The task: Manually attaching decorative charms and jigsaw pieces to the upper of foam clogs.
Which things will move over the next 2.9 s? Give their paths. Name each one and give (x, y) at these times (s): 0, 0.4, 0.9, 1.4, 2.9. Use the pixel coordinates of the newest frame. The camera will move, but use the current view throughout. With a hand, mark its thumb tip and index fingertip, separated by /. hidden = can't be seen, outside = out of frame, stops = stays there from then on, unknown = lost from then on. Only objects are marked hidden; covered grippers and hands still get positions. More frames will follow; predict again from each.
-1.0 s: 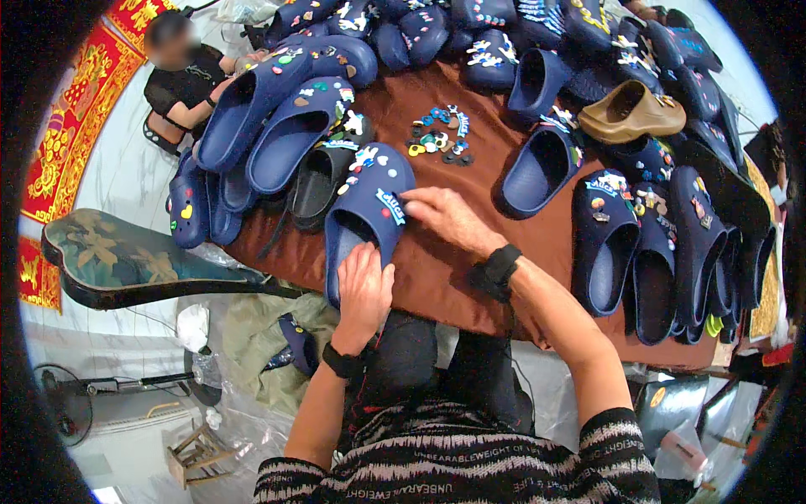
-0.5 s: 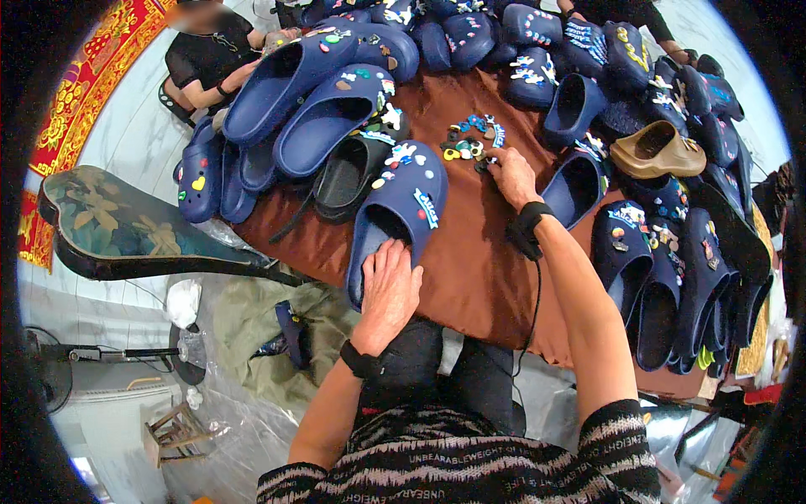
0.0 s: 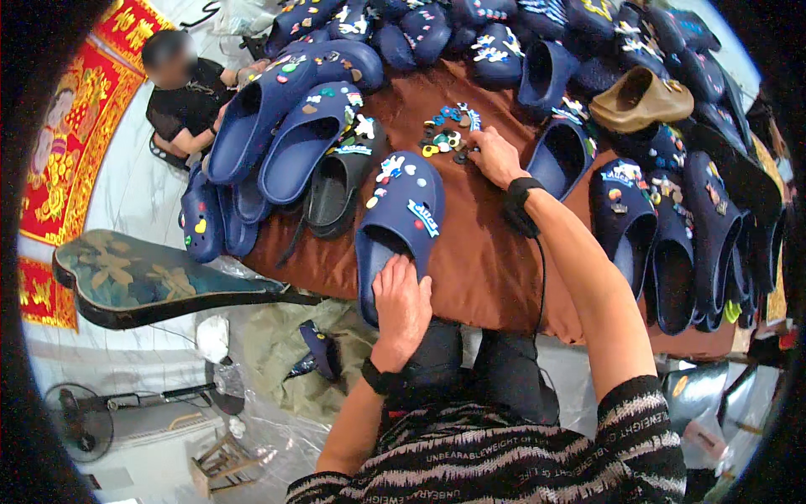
small dark charm: (472, 147) (445, 197) hidden hidden hidden
right hand: (473, 154)/(470, 140) (443, 201)/(447, 192) (434, 224)/(431, 215) (432, 213)/(429, 210) (446, 229)/(430, 218)

